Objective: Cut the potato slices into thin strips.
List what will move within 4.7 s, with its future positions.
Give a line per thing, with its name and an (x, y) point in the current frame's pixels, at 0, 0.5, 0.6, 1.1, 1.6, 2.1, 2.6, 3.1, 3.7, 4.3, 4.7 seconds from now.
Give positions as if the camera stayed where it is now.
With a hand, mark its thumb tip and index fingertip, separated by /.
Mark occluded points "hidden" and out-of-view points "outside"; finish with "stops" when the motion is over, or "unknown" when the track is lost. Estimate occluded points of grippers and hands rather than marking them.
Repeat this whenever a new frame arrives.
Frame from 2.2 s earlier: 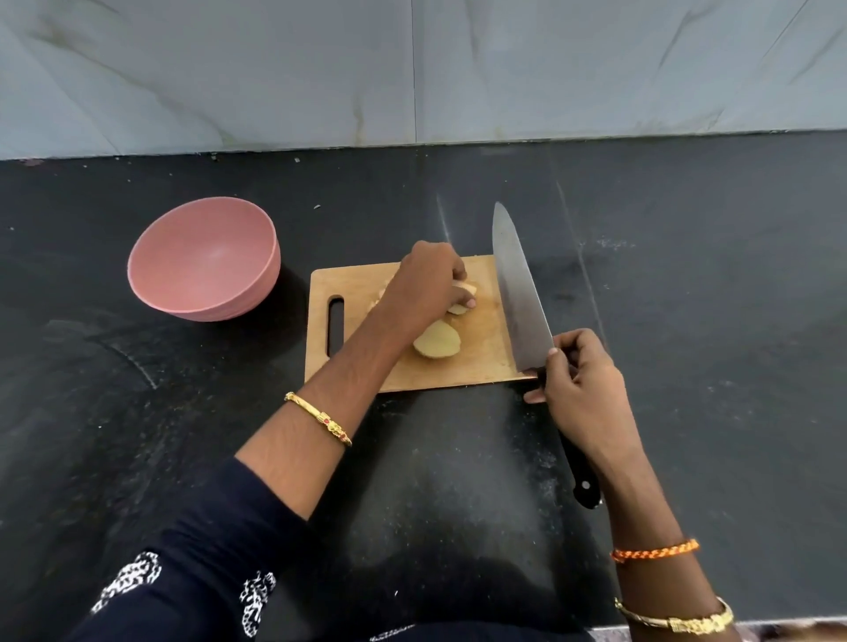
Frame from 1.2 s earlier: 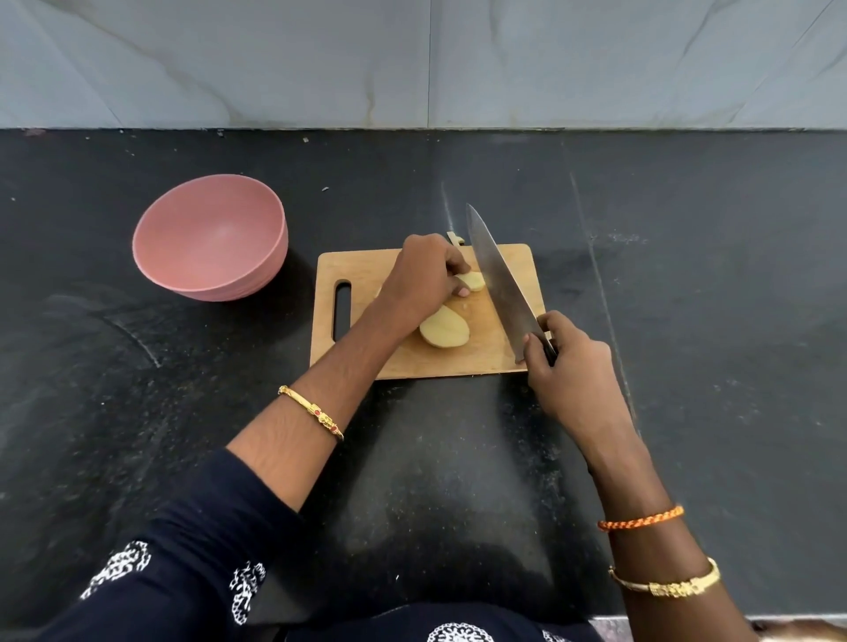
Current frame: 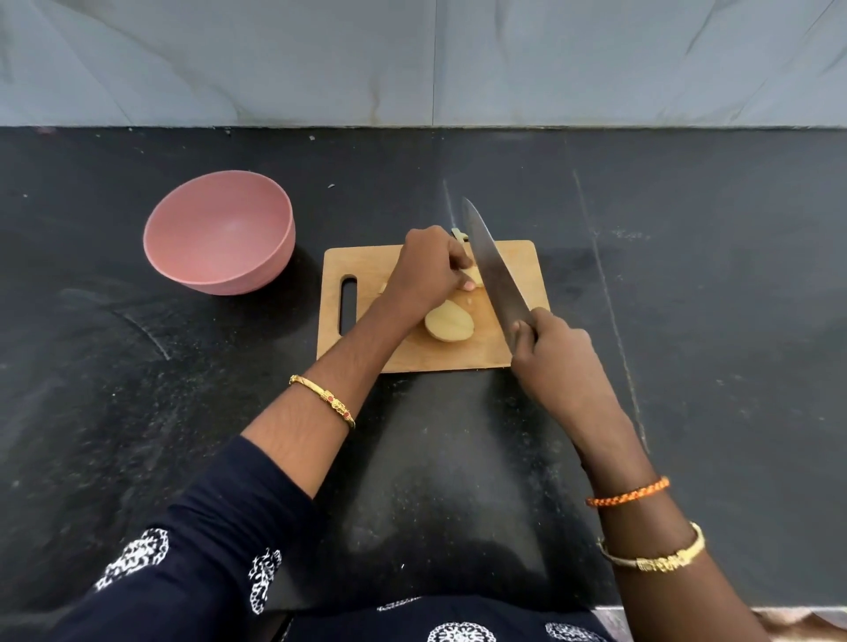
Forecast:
large chef's knife with black handle: (516, 319) (504, 326) (511, 342) (505, 314) (492, 319) (534, 349) (541, 339) (538, 337) (541, 334) (541, 336) (536, 339)
potato half: (449, 322) (449, 322) (449, 322) (449, 322) (449, 322) (449, 322) (449, 322) (446, 325) (469, 288) (469, 298) (474, 303)
small stack of potato slices: (472, 275) (467, 275) (466, 274) (468, 276) (467, 276) (476, 275) (475, 272) (430, 278) hidden hidden hidden
left hand: (472, 285)/(467, 259) (467, 280)/(463, 261) (467, 273)/(464, 257) (460, 278)/(457, 223) (458, 265)/(451, 223) (461, 253)/(466, 237) (484, 278)/(484, 280) (467, 311)/(471, 273) (506, 297)/(496, 270) (481, 310)/(490, 273) (505, 313)/(480, 279)
right hand: (517, 320)/(522, 344) (503, 342)/(507, 343) (515, 362)/(519, 364) (505, 318)/(506, 334) (488, 333)/(489, 327) (536, 356)/(547, 391) (544, 342)/(552, 372) (541, 341)/(541, 365) (547, 338)/(546, 366) (547, 340)/(558, 374) (542, 340)/(542, 371)

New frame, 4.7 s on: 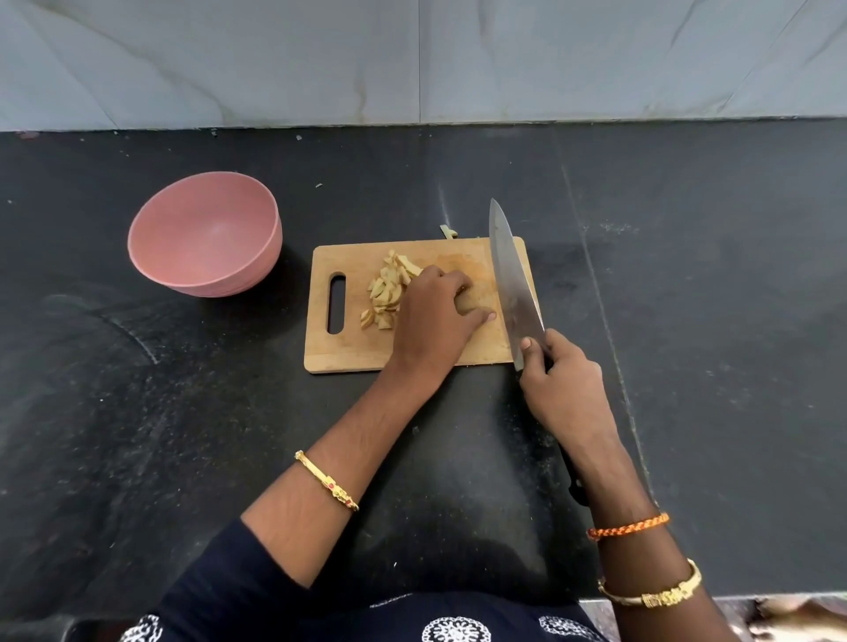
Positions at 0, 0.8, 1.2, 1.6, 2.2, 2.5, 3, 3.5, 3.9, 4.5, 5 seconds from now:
large chef's knife with black handle: (527, 335) (519, 331) (514, 315) (513, 358) (513, 316) (518, 313) (516, 311) (501, 326) (544, 318) (511, 312) (505, 340)
left hand: (496, 310)/(470, 276) (489, 333)/(473, 275) (484, 321)/(470, 267) stops
right hand: (532, 336)/(533, 366) (521, 327)/(527, 360) (515, 307)/(515, 326) (510, 369)/(519, 384) (507, 313)/(508, 328) (516, 309)/(514, 322) (508, 307)/(512, 327) (498, 342)/(506, 342) (540, 318)/(549, 350) (508, 310)/(514, 328) (502, 348)/(510, 361)

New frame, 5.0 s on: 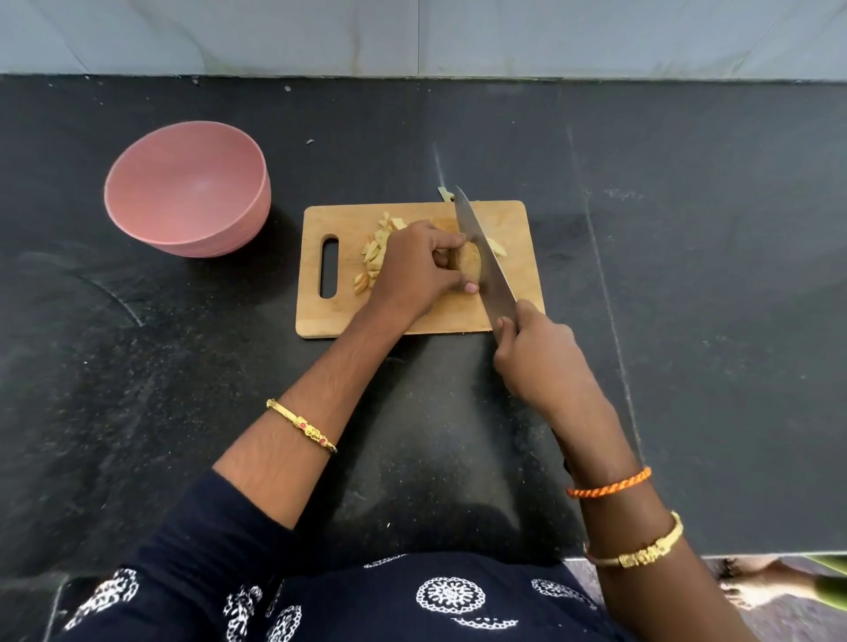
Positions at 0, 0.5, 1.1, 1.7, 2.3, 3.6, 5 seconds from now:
large chef's knife with black handle: (503, 307) (519, 282) (513, 283) (498, 276) (526, 320) (490, 303) (488, 279)
right hand: (499, 316)/(507, 329) (517, 280)/(520, 304) (511, 281)/(516, 307) (494, 283)/(498, 293) (525, 326)/(542, 359) (489, 322)/(492, 322) (489, 298)/(491, 293)

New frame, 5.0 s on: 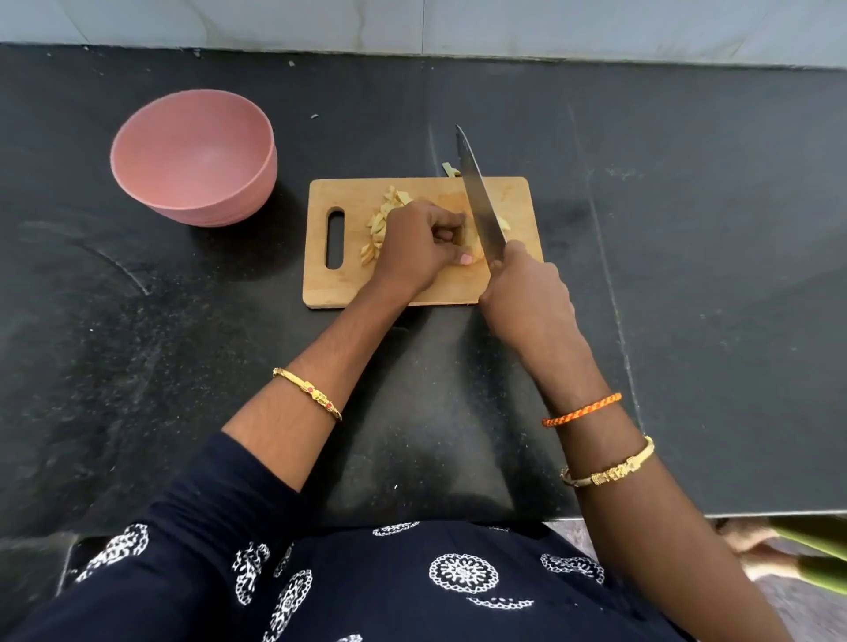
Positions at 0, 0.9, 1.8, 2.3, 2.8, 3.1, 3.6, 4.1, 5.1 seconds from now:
large chef's knife with black handle: (494, 248) (502, 266) (486, 264) (511, 273) (495, 262) (501, 258) (506, 259) (500, 250) (520, 249)
right hand: (495, 266)/(497, 262) (497, 274)/(500, 281) (483, 286)/(487, 281) (511, 282)/(520, 311) (495, 277)/(499, 283) (502, 275)/(506, 280) (506, 266)/(508, 284) (500, 260)/(504, 273) (520, 255)/(528, 283)

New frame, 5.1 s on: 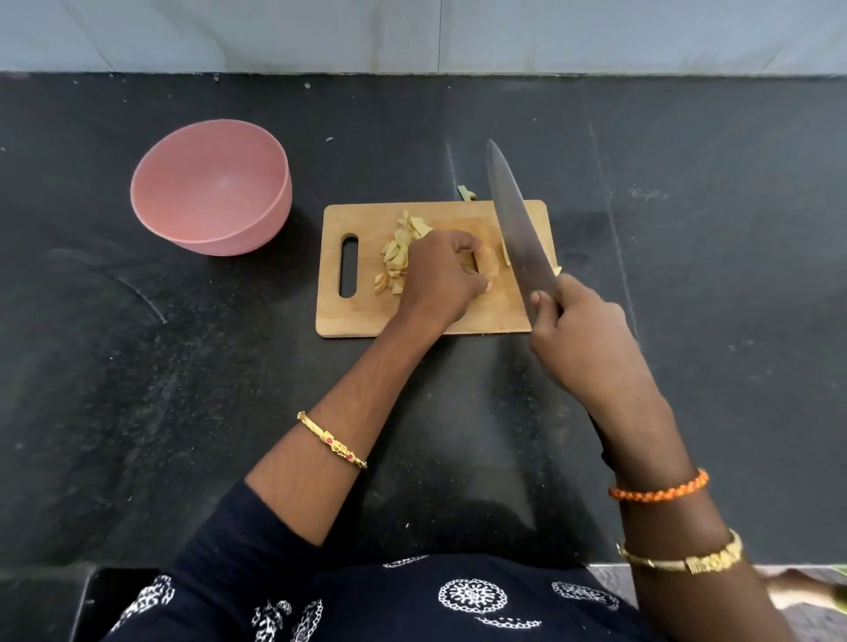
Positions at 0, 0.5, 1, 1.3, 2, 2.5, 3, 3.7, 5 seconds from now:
large chef's knife with black handle: (537, 283) (518, 275) (524, 308) (535, 283) (511, 281) (528, 330) (516, 290) (506, 287) (559, 300)
left hand: (491, 281)/(475, 240) (490, 281)/(475, 232) (488, 280)/(474, 232) (492, 280)/(474, 236) (489, 282)/(471, 240) (488, 285)/(473, 244) (490, 280)/(474, 243) (485, 283)/(475, 240) (473, 256)/(505, 205)
right hand: (537, 289)/(546, 318) (517, 285)/(517, 291) (521, 326)/(529, 339) (534, 290)/(537, 312) (511, 303)/(516, 303) (526, 337)/(532, 354) (513, 302)/(514, 303) (507, 315)/(510, 313) (551, 298)/(562, 334)

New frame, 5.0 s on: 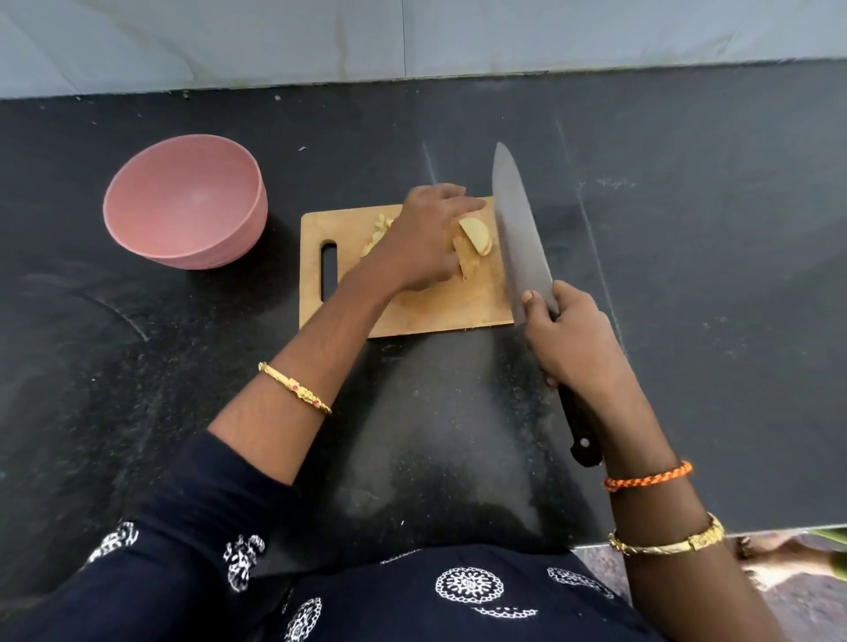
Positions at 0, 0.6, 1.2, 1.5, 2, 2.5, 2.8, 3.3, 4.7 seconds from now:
large chef's knife with black handle: (535, 290) (551, 278) (548, 283) (558, 281) (555, 281) (561, 277) (566, 277) (542, 295) (526, 284)
thin potato slices: (476, 236) (479, 243) (491, 237) (487, 248) (481, 227) (505, 224) (503, 232) (473, 222) (464, 231)
left hand: (450, 254)/(478, 202) (471, 240)/(491, 233) (481, 235)/(489, 220) (489, 248)/(491, 234) (479, 222)/(477, 220) (503, 222)/(501, 215) (504, 226)/(486, 219) (464, 233)/(465, 213) (463, 230)/(454, 214)
right hand: (527, 288)/(541, 323) (545, 272)/(549, 304) (545, 278)/(553, 309) (553, 275)/(560, 308) (551, 275)/(562, 308) (555, 271)/(560, 303) (562, 270)/(566, 301) (542, 291)/(553, 325) (532, 299)/(541, 316)

